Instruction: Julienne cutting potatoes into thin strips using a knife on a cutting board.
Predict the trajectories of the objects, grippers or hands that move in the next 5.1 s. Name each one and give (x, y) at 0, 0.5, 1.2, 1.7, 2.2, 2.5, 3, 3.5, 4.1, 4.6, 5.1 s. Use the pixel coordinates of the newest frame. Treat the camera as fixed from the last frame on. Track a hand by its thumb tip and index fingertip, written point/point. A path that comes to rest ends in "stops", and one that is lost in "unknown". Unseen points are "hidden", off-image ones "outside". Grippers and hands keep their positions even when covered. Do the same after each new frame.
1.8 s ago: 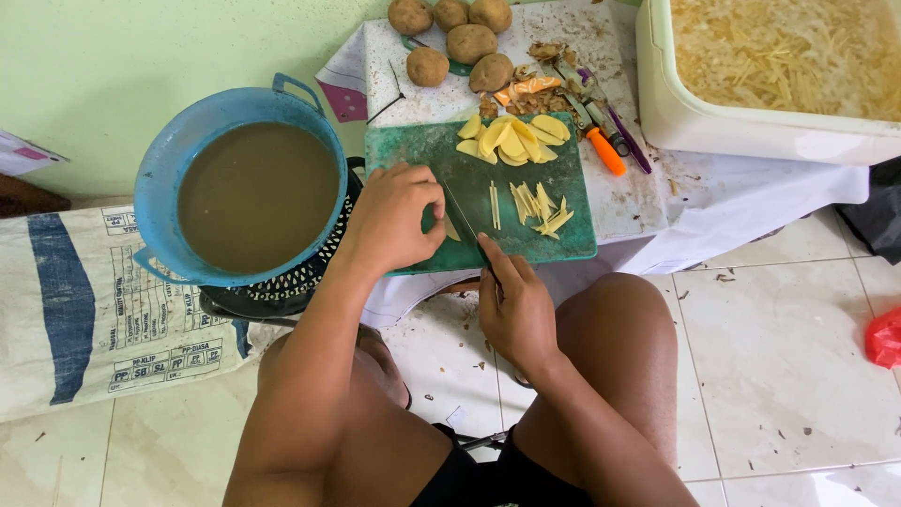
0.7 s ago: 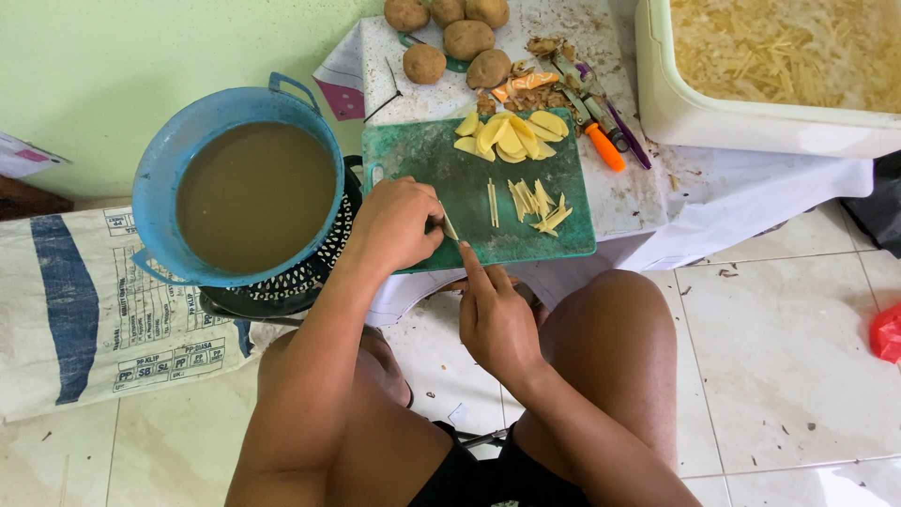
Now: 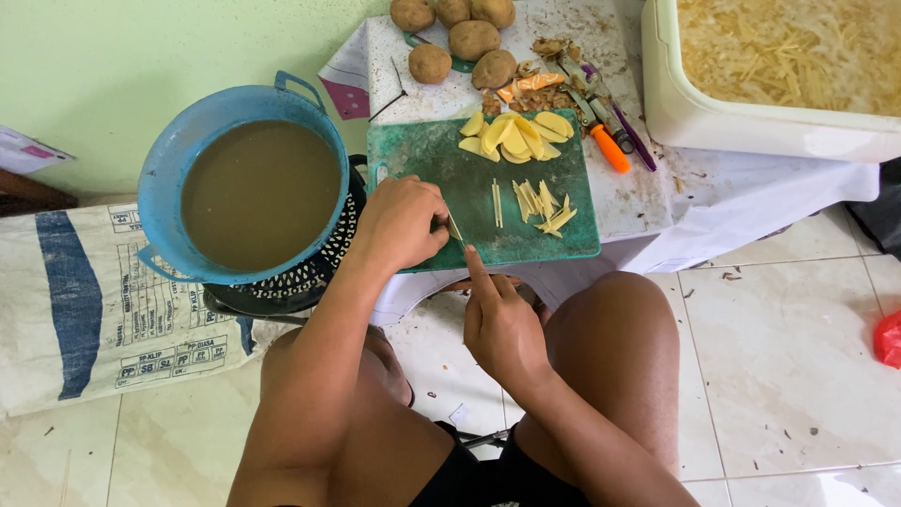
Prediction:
black-handled kitchen knife: (465, 246) (463, 242) (466, 250) (466, 247) (466, 244) (461, 238) (465, 243) (466, 245) (467, 246) (491, 235) (465, 248)
right hand: (480, 296)/(469, 248) (478, 290)/(466, 243) (482, 297)/(469, 251) (483, 294)/(468, 248) (480, 293)/(467, 246) (476, 283)/(463, 236) (478, 290)/(466, 244) (480, 292)/(469, 246) (484, 291)/(471, 244) (504, 280)/(495, 232) (479, 294)/(467, 247)

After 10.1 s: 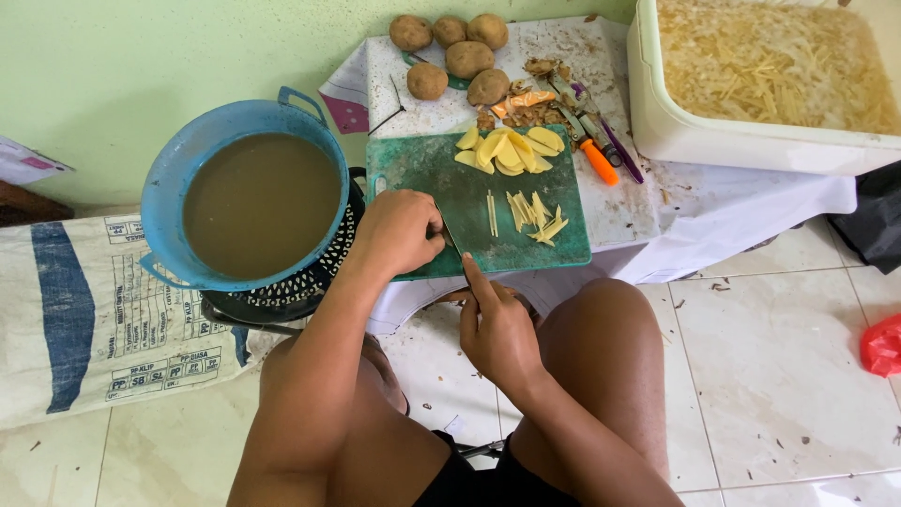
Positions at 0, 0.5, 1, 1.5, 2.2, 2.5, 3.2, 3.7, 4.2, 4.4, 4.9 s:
black-handled kitchen knife: (462, 256) (494, 239) (461, 255) (458, 256) (456, 252) (458, 257) (454, 251) (455, 252) (456, 254) (455, 253) (473, 249)
right hand: (476, 300)/(465, 256) (505, 279)/(497, 234) (474, 298)/(464, 250) (472, 301)/(461, 254) (470, 294)/(460, 250) (472, 301)/(461, 257) (468, 291)/(455, 247) (465, 291)/(454, 250) (470, 295)/(459, 254) (468, 294)/(456, 252) (485, 294)/(478, 252)

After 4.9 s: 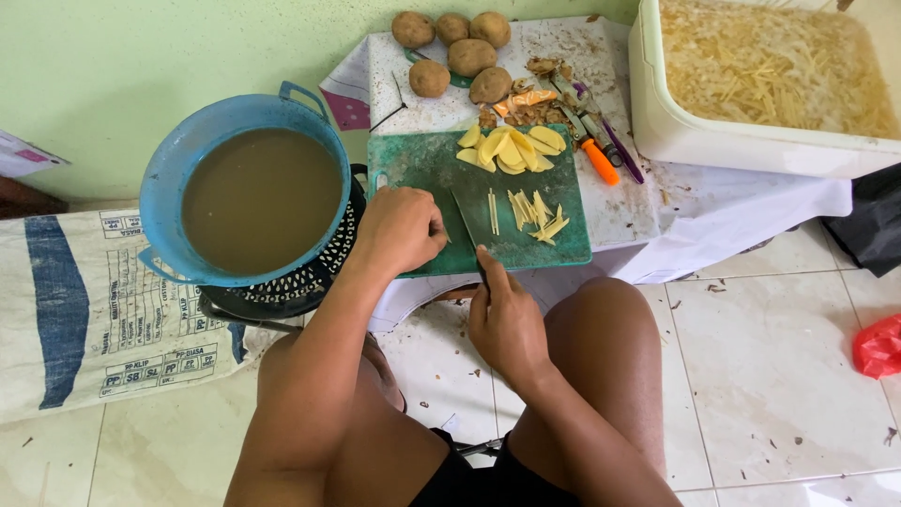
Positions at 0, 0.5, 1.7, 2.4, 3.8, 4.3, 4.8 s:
black-handled kitchen knife: (474, 246) (468, 253) (456, 250) (456, 248) (465, 263) (471, 273) (468, 261)
peeled potato slice: (446, 235) (443, 228) (434, 217) hidden (435, 217) stops
left hand: (435, 231)/(429, 246) (422, 226)/(419, 239) (424, 223)/(419, 227) (427, 223)/(419, 223) stops
right hand: (486, 291)/(479, 250) (481, 295)/(471, 253) (468, 292)/(458, 250) (467, 292)/(458, 248) (481, 305)/(468, 263) (495, 319)/(481, 280) (484, 302)/(475, 258)

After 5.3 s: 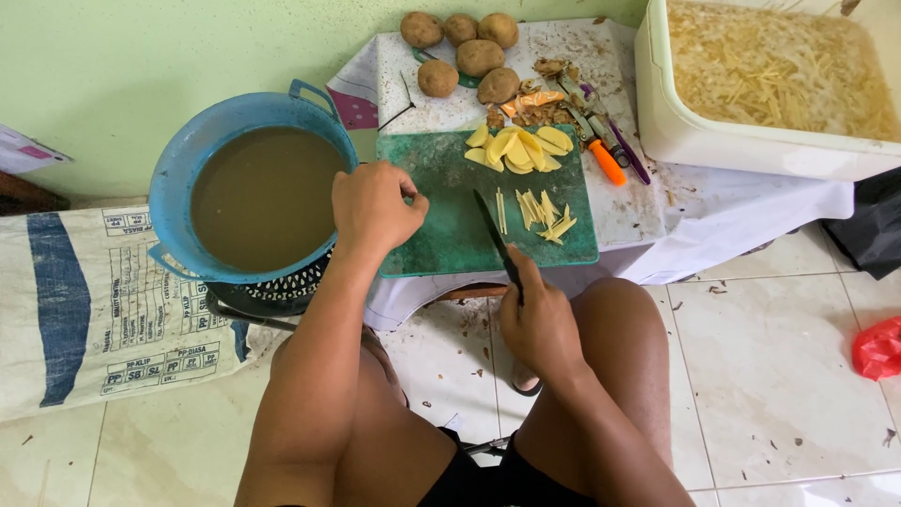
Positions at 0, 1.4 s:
black-handled kitchen knife: (504, 251) (541, 253)
left hand: (412, 198)/(410, 202) (519, 246)/(533, 212)
right hand: (516, 290)/(508, 248) (549, 286)/(542, 241)

